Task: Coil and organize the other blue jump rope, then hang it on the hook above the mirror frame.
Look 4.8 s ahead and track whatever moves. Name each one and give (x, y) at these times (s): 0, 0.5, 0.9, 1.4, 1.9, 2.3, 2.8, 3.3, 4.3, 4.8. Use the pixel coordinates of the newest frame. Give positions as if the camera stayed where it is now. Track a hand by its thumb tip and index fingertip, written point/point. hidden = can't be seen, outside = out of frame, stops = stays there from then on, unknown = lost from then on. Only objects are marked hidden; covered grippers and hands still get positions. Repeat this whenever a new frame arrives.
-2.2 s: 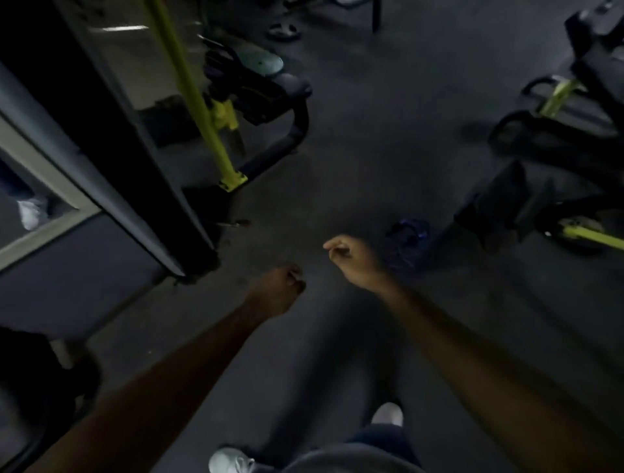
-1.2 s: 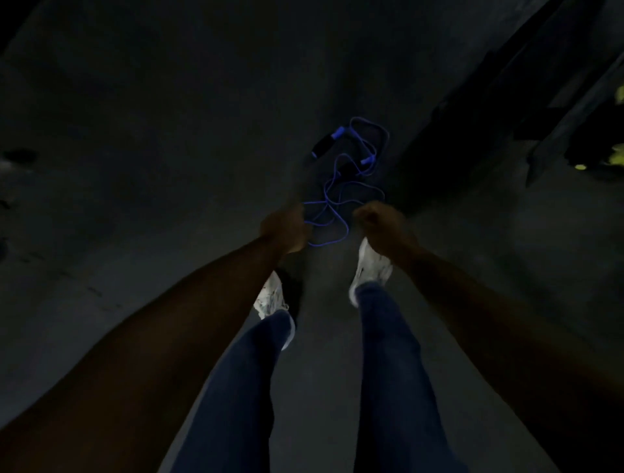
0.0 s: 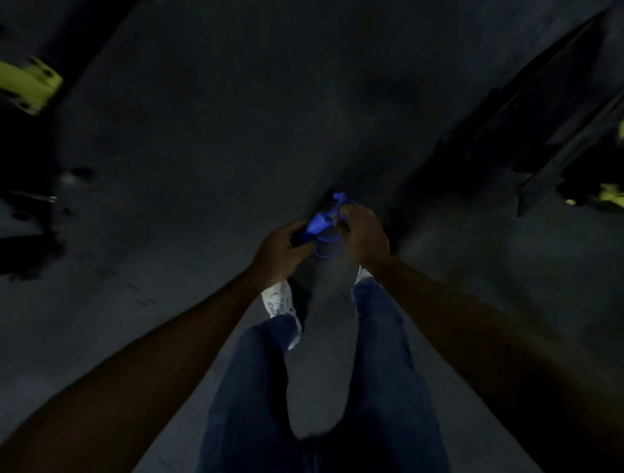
blue jump rope with black handles: (327, 220) outside outside outside outside outside outside outside outside outside
left hand: (315, 249)/(316, 234) outside outside unknown
right hand: (336, 217)/(337, 216) outside unknown

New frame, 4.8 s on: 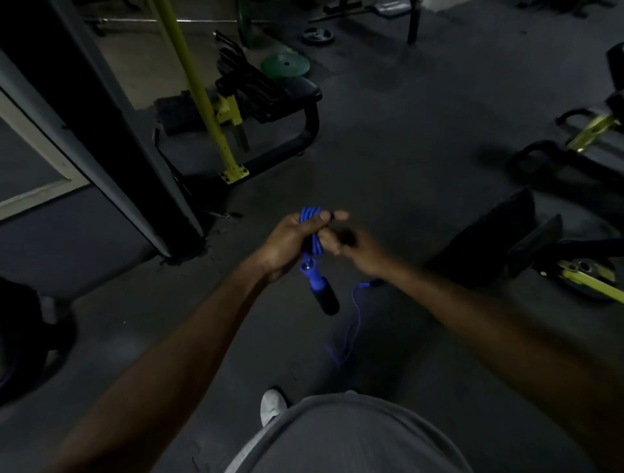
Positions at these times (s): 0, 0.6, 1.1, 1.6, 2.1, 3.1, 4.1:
blue jump rope with black handles: (311, 244) (314, 232) (314, 237) (316, 251) (301, 237) (301, 237) (297, 228)
left hand: (327, 216)/(341, 235) (324, 204)/(340, 215) (331, 223)/(333, 250) (318, 235)/(324, 279) (321, 229)/(321, 262) (321, 223)/(318, 250) (319, 225)/(321, 244)
right hand: (330, 241)/(330, 253) (332, 261)/(333, 273) (327, 223)/(327, 232) (331, 219)/(328, 224) (316, 258)/(314, 251) (315, 243)/(310, 260) (315, 287)/(315, 286)

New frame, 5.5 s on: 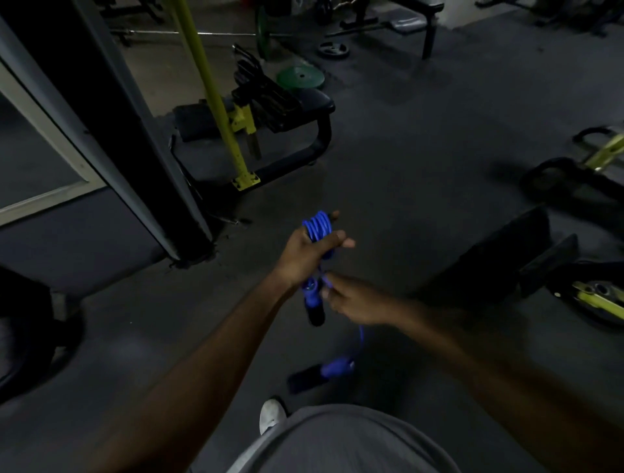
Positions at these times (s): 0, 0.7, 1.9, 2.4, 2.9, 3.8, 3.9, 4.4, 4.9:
blue jump rope with black handles: (318, 236) (324, 248) outside hidden hidden hidden hidden hidden hidden
left hand: (338, 236)/(346, 236) (339, 249)/(323, 272) outside unknown
right hand: (324, 288)/(326, 294) (339, 242)/(325, 238) (2, 257)/outside outside unknown

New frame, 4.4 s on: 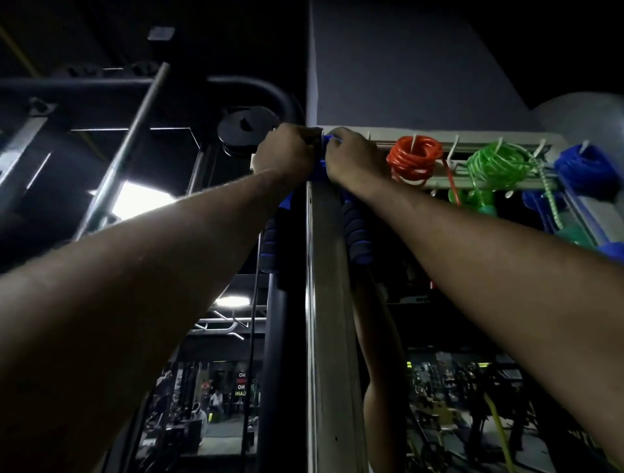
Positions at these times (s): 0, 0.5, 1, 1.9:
left hand: (319, 135)/(323, 134) (313, 144)/(314, 135) (315, 153)/(316, 151) (309, 143)/(305, 126)
right hand: (333, 137)/(326, 132) (337, 147)/(332, 137) (339, 164)/(325, 145) (344, 155)/(340, 130)

